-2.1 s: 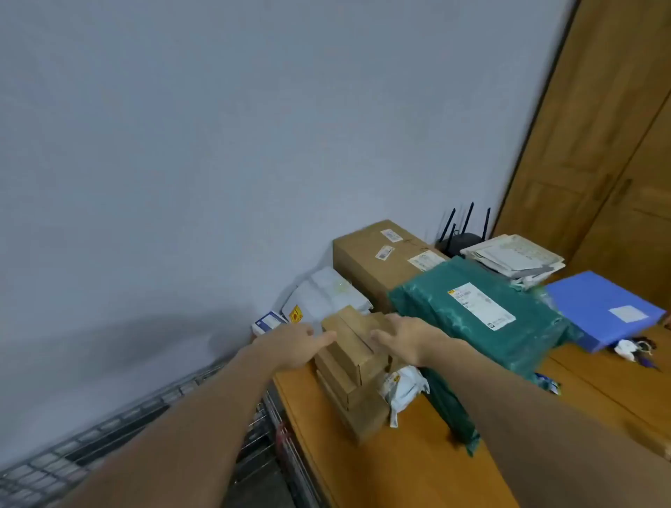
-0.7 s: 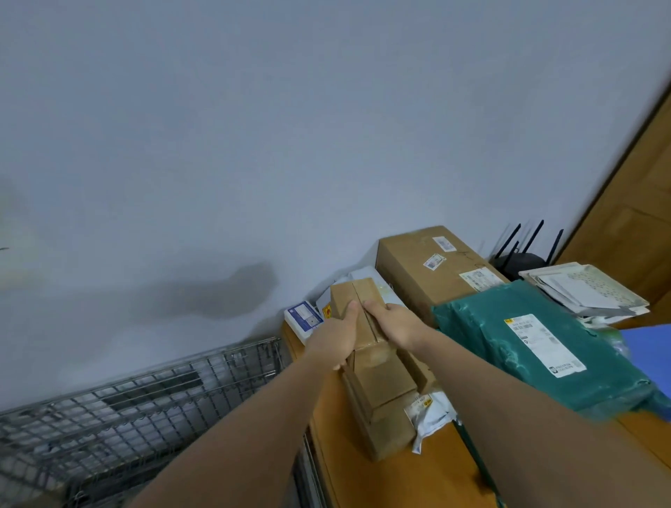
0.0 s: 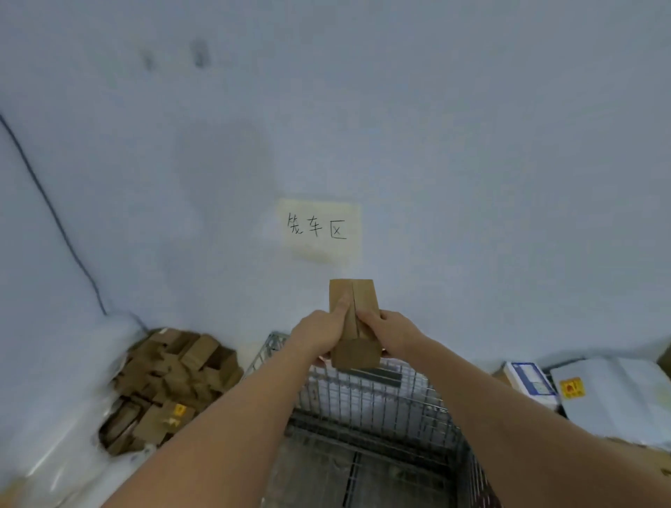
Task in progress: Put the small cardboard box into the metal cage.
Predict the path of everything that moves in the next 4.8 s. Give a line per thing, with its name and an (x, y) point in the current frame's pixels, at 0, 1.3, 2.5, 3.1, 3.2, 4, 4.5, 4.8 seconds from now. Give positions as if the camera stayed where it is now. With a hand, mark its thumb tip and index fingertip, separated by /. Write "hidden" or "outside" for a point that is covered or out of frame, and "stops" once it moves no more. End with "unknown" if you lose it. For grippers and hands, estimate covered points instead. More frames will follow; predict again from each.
narrow taped cardboard box: (354, 319) (295, 408) (289, 415) stops
small cardboard box with black mark: (656, 507) (656, 507) (656, 507) (656, 507) (656, 507) (656, 507) (656, 507) (650, 492)
left hand: (347, 295)/(337, 333) (289, 414)/(286, 417) (304, 400)/(299, 414) (318, 273)/(310, 268) (321, 258)/(313, 254) (652, 437)/(605, 399) outside/(597, 462) (664, 486)/(608, 492)
right hand: (357, 306)/(357, 321) (294, 408)/(300, 407) (305, 400)/(315, 399) (336, 281)/(353, 276) (341, 266)/(360, 261) outside outside (664, 495)/outside

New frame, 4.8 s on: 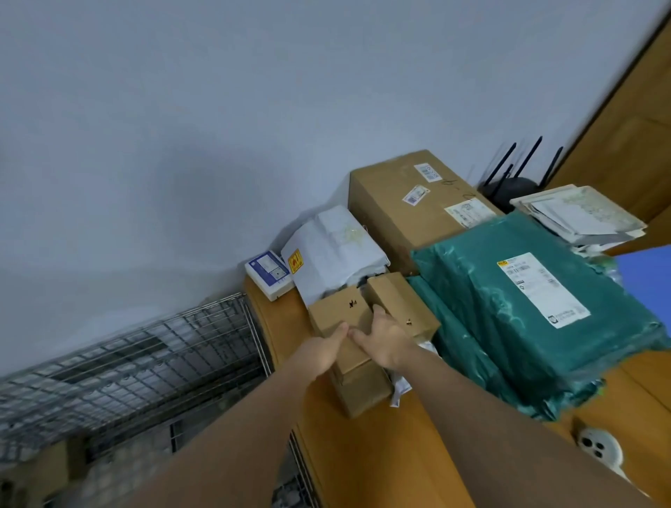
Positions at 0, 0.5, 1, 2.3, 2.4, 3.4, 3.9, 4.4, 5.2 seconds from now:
small cardboard box with black mark: (345, 327) (334, 315) (121, 261) (14, 455) (44, 451) (90, 447) (32, 462) stops
left hand: (347, 321)/(326, 342) (331, 307)/(328, 335) (95, 241)/(91, 285) outside (31, 458)/(26, 469) (74, 467)/(82, 477) (5, 460)/(9, 477) outside (219, 415)/(215, 367)
right hand: (349, 327)/(376, 302) (336, 313)/(358, 299) (106, 256)/(156, 239) outside/(35, 441) (26, 469)/(60, 442) (84, 451)/(111, 436) (25, 463)/(58, 444) outside (281, 412)/(330, 362)

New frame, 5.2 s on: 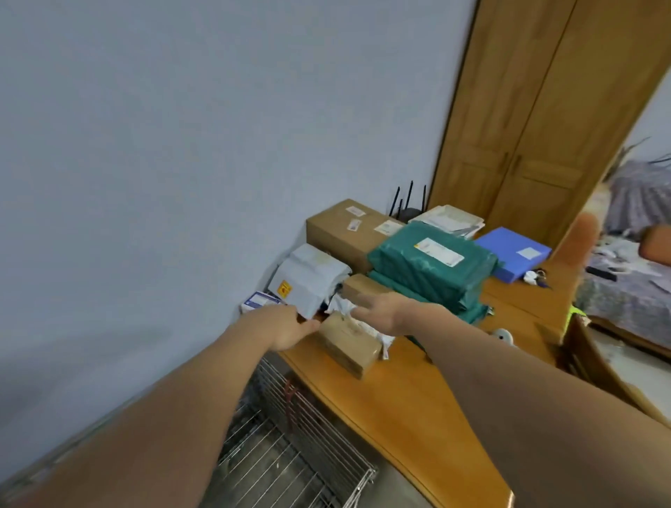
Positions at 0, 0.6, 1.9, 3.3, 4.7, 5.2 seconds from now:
small plain cardboard box: (364, 289) (378, 280) (339, 266) outside outside outside
left hand: (320, 319)/(295, 319) (376, 294)/(352, 303) (327, 264)/(328, 285) outside outside outside
right hand: (349, 308)/(357, 294) (385, 290)/(386, 283) (347, 257)/(350, 261) outside outside outside/(109, 497)

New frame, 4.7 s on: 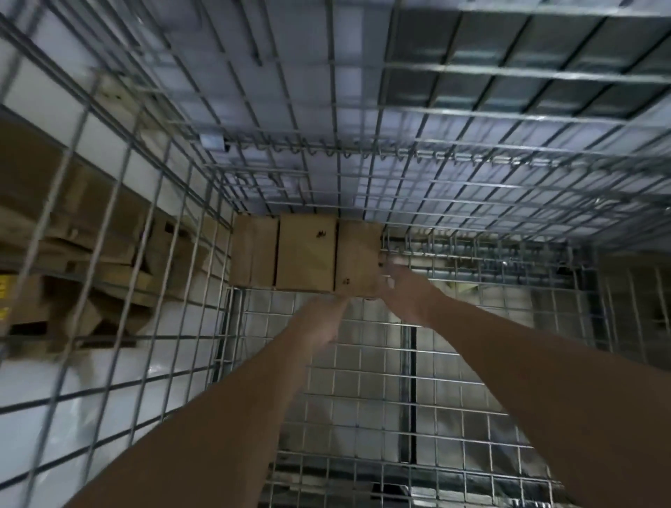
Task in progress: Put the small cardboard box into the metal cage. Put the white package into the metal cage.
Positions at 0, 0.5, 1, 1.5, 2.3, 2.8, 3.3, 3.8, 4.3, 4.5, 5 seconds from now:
left hand: (346, 292)/(345, 316) (440, 192)/(300, 261) unknown
right hand: (372, 279)/(380, 274) (605, 246)/(535, 214) unknown

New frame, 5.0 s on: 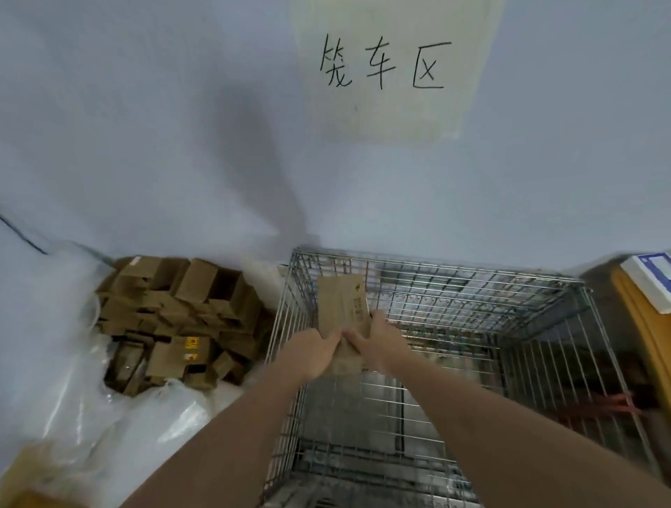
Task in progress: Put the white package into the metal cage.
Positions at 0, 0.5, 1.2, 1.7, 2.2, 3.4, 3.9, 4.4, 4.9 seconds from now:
long worn cardboard box: (343, 319) (329, 359) (321, 373) stops
left hand: (341, 328)/(326, 355) (325, 363)/(326, 385) (316, 391)/(309, 395) (316, 400)/(319, 411) (347, 337)/(334, 349) outside outside outside outside
right hand: (342, 326)/(365, 319) (332, 373)/(341, 367) (319, 388)/(329, 380) (326, 380)/(334, 378) (357, 335)/(362, 333) outside outside outside outside

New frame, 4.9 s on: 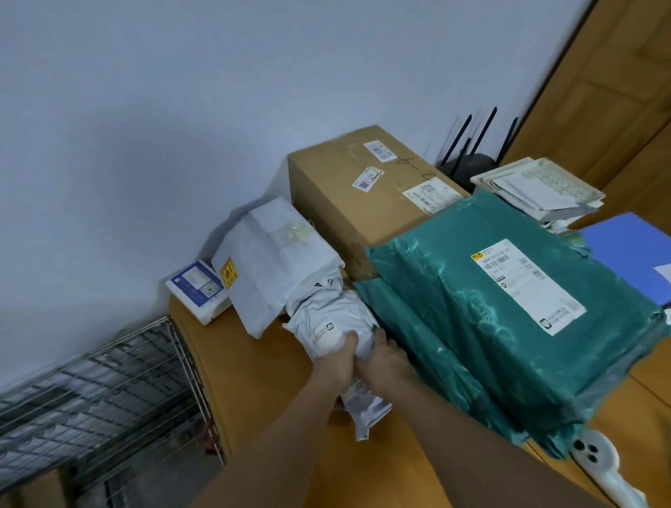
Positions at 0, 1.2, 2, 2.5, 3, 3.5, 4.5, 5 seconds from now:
crumpled white plastic package: (342, 351) outside outside outside outside outside outside hidden
left hand: (354, 326)/(350, 357) outside/(56, 250) outside outside outside outside outside unknown
right hand: (349, 349)/(380, 327) outside/(156, 159) outside outside outside outside outside unknown

